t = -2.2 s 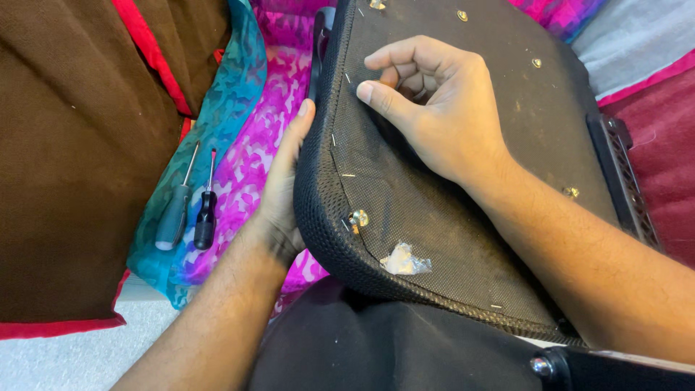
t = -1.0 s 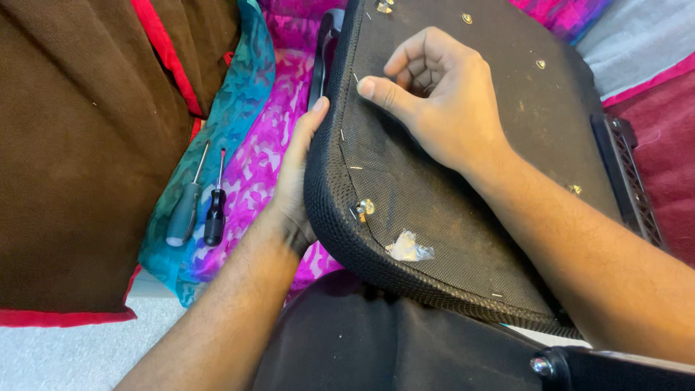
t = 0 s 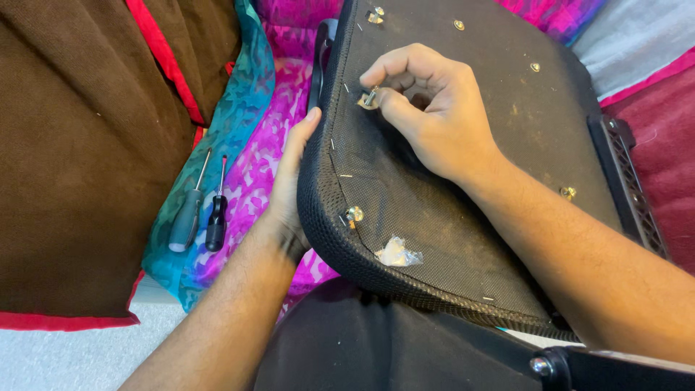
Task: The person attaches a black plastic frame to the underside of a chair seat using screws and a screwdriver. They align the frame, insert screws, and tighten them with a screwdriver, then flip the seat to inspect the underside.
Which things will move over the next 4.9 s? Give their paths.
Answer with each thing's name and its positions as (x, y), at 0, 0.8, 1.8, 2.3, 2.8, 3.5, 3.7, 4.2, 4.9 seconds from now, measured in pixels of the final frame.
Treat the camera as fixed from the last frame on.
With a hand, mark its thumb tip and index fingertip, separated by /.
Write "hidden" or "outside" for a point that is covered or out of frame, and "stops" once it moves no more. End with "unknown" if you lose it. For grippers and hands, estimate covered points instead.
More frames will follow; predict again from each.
black padded chair seat: (478, 155) (477, 156) (476, 158) (477, 159) (476, 157) (475, 153) (473, 151) (479, 153) (471, 138)
black plastic armrest frame: (320, 58) (318, 59) (321, 61) (321, 61) (319, 60) (317, 56) (321, 55) (343, 30) (326, 17)
brass screw: (371, 96) (371, 95) (375, 91) (370, 96) (373, 91) (373, 86) (373, 85) (374, 88) (374, 78)
left hand: (309, 111)/(365, 120) (308, 111)/(363, 120) (310, 112)/(364, 123) (310, 113)/(364, 123) (308, 113)/(363, 122) (308, 110)/(361, 120) (304, 109)/(359, 114) stops
right hand: (375, 99)/(375, 91) (374, 104)/(371, 88) (357, 99)/(368, 90) (370, 99)/(372, 84) (367, 97)/(362, 78) (368, 94)/(363, 69) (357, 100)/(359, 82) (354, 99)/(374, 94) (367, 90)/(378, 94)

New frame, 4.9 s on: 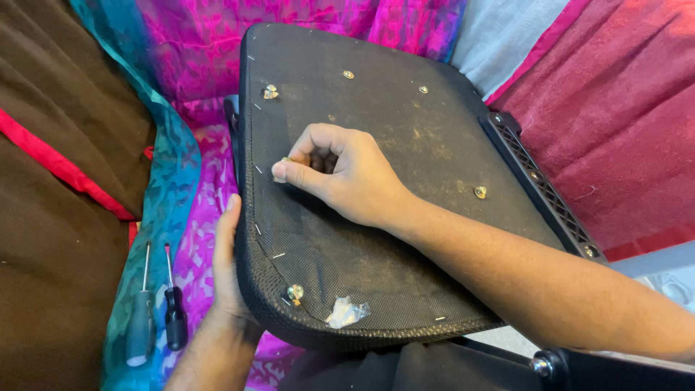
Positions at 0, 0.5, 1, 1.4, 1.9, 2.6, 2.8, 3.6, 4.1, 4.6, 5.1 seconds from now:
black padded chair seat: (389, 182) (391, 189) (388, 190) (390, 188) (386, 188) (383, 192) (381, 196) (383, 197) (382, 203) (384, 207) (361, 206)
black plastic armrest frame: (231, 125) (242, 126) (232, 129) (233, 124) (223, 131) (200, 144) (209, 172) stops
brass screw: (285, 162) (283, 169) (279, 171) (285, 160) (283, 162) (281, 174) (285, 178) (295, 162) (294, 170) (293, 177) (292, 182)
left hand: (232, 200)/(287, 190) (236, 195)/(288, 191) (230, 196)/(283, 190) (230, 195)/(281, 190) (209, 180)/(285, 185) (227, 160)/(280, 166) (270, 165)/(250, 149) (271, 183)/(249, 146) (282, 190)/(253, 155) (280, 208)/(253, 178) (261, 233)/(236, 208)
right hand: (281, 174)/(293, 173) (280, 171)/(285, 165) (279, 170)/(277, 163) (282, 163)/(272, 152) (280, 163)/(271, 153) (281, 167)/(273, 156) (280, 167)/(277, 157) (289, 151)/(287, 144) (270, 133)/(282, 121) (285, 157)/(282, 148) (292, 182)/(285, 174)

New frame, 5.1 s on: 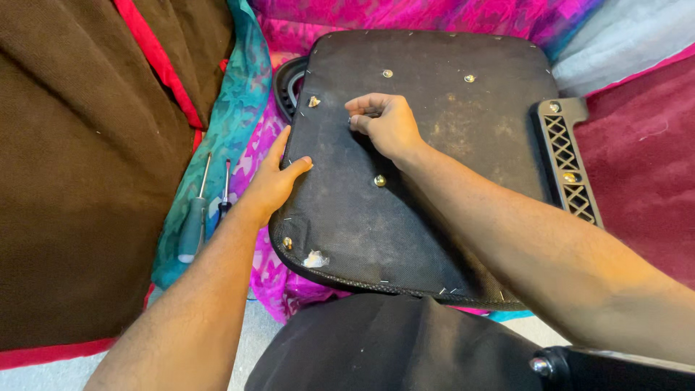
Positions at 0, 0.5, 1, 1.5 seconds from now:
black padded chair seat: (418, 163) (393, 171) stops
brass screw: (352, 118) (342, 133) (331, 147) (334, 138)
brass screw: (314, 102) (314, 102) (297, 114) hidden
left hand: (309, 163)/(288, 130) (338, 130)/(333, 112) (297, 116)/(293, 103) (303, 113)/(295, 108)
right hand: (352, 119)/(347, 109) (342, 138)/(344, 119) (336, 148)/(333, 131) (341, 140)/(342, 123)

